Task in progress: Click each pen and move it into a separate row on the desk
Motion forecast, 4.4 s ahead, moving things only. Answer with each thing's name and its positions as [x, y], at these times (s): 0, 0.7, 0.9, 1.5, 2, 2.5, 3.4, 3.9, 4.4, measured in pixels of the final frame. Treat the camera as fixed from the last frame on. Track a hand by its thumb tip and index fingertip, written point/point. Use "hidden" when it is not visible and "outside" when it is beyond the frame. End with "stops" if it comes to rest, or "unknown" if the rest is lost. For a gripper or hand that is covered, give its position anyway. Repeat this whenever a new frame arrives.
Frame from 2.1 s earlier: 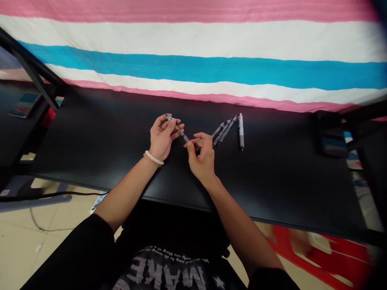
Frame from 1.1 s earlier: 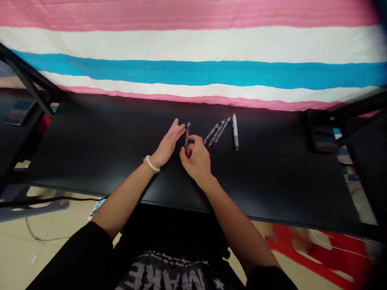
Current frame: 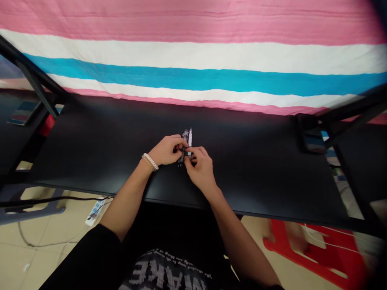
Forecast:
white click pen: [190, 145] [190, 151] [189, 149] [190, 150] [196, 153] [194, 153] [193, 153] [196, 152] [197, 152]
left hand: [178, 152]/[189, 150] [187, 150]/[188, 146] [187, 149]/[186, 143] [189, 145]/[188, 131] [193, 146]/[194, 131] [191, 144]/[191, 133] [188, 142]/[192, 135] [189, 141]/[189, 132] [187, 136]/[188, 133]
right hand: [187, 157]/[184, 152] [189, 159]/[186, 150] [188, 156]/[185, 150] [190, 164]/[186, 158] [193, 166]/[189, 163] [182, 170]/[182, 161] [186, 167]/[186, 159] [189, 165]/[187, 164] [191, 164]/[188, 163]

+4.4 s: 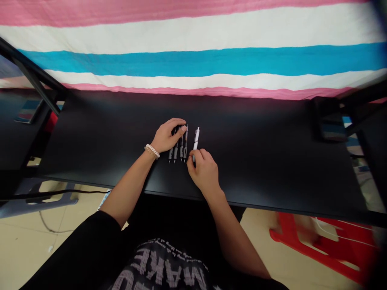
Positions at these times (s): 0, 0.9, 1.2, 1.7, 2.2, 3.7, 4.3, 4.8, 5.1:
white click pen: [196, 143] [201, 138] [203, 128] [181, 124] [180, 125] [171, 118] [182, 125] [179, 123] [179, 122]
left hand: [185, 127]/[187, 124] [167, 119]/[167, 118] [175, 120]/[174, 115] [169, 111]/[173, 110] [170, 112]/[169, 110] [154, 107]/[153, 107] [167, 111]/[166, 109] stops
right hand: [190, 156]/[188, 156] [202, 150]/[196, 141] [205, 136]/[201, 128] [188, 133]/[182, 132] [187, 135]/[181, 130] [191, 131]/[193, 128] [191, 133]/[191, 131] [190, 133]/[198, 123] [191, 132]/[197, 124]

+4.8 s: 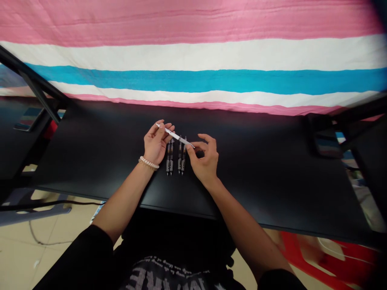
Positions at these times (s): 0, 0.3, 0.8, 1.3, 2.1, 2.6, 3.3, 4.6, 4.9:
white click pen: [177, 137] [177, 136] [176, 136] [167, 142] [190, 131] [224, 130] stops
gray translucent click pen: [183, 157] [183, 157] [183, 157] [183, 157] [183, 157] [183, 157] [186, 145] [177, 139] [176, 138]
left hand: [164, 123]/[163, 121] [165, 123]/[164, 122] [165, 123]/[164, 122] [152, 121]/[159, 127] [153, 118]/[170, 119] [160, 126]/[165, 127] [168, 131]/[169, 130] [169, 127]/[168, 125] [167, 125]/[166, 125]
right hand: [188, 146]/[196, 136] [189, 145]/[195, 137] [190, 144]/[196, 138] [180, 152]/[184, 144] [199, 142]/[203, 136] [212, 140]/[216, 132] [187, 153]/[187, 153] [188, 148]/[191, 153] [186, 146]/[192, 140]

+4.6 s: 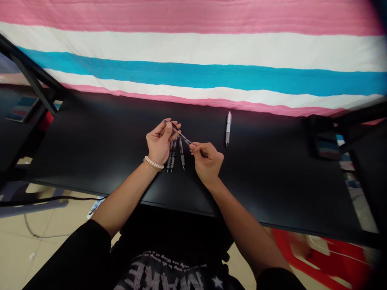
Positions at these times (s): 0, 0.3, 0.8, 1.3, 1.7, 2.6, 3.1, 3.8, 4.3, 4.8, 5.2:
gray translucent click pen: [181, 135] [180, 135] [180, 133] [180, 133] [180, 134] [180, 134] [180, 136] [171, 145] [210, 132] [222, 129] [222, 129]
left hand: [173, 123]/[172, 121] [171, 121]/[169, 121] [169, 120]/[169, 119] [168, 119]/[168, 119] [167, 118]/[167, 117] [169, 120]/[169, 120] [171, 120]/[171, 119] [156, 122]/[162, 127] [161, 118]/[172, 118] [160, 118]/[164, 126] [170, 123]/[167, 130]
right hand: [191, 145]/[194, 151] [189, 144]/[195, 137] [190, 145]/[198, 136] [189, 145]/[197, 137] [191, 143]/[195, 139] [192, 144]/[202, 136] [189, 146]/[192, 142] [178, 154]/[179, 150] [210, 138]/[214, 136] [176, 160]/[178, 148] [182, 158]/[178, 146]

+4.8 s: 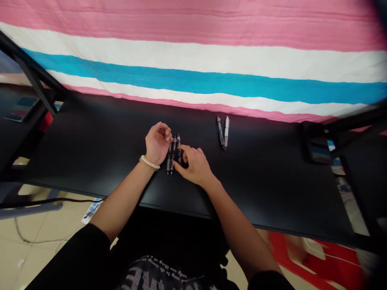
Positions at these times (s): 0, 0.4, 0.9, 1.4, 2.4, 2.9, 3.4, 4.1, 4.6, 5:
gray translucent click pen: [179, 151] [180, 150] [178, 142] [181, 140] [181, 138] [184, 139] [183, 138] [180, 139] [173, 148] [207, 136]
left hand: [162, 121]/[165, 129] [171, 126]/[168, 133] [176, 124]/[177, 122] [169, 123]/[170, 122] [166, 121]/[166, 122] [172, 124]/[171, 124] [171, 123]/[170, 123] [170, 122]/[171, 123] [157, 122]/[161, 128] [169, 122]/[181, 123]
right hand: [176, 162]/[178, 150] [182, 161]/[178, 149] [181, 153]/[184, 146] [185, 150]/[196, 143] [194, 145]/[199, 142] [194, 146]/[196, 143] [192, 148]/[199, 139] [189, 150]/[195, 142] [178, 159]/[181, 147] [205, 145]/[211, 134]

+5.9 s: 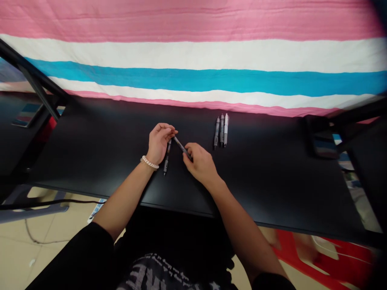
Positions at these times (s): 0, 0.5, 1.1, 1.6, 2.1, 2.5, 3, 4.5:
gray translucent click pen: [182, 147] [176, 140] [177, 135] [179, 136] [181, 137] [180, 136] [180, 137] [209, 135]
left hand: [172, 129]/[171, 129] [172, 123]/[172, 120] [167, 121]/[168, 119] [167, 121]/[168, 120] [168, 122]/[168, 122] [168, 122]/[169, 122] [168, 121]/[169, 123] [177, 139]/[175, 131]
right hand: [185, 154]/[183, 151] [184, 150]/[181, 147] [187, 146]/[190, 142] [190, 143]/[192, 143] [191, 145]/[194, 143] [190, 145]/[196, 138] [191, 145]/[198, 138] [206, 142]/[209, 137]

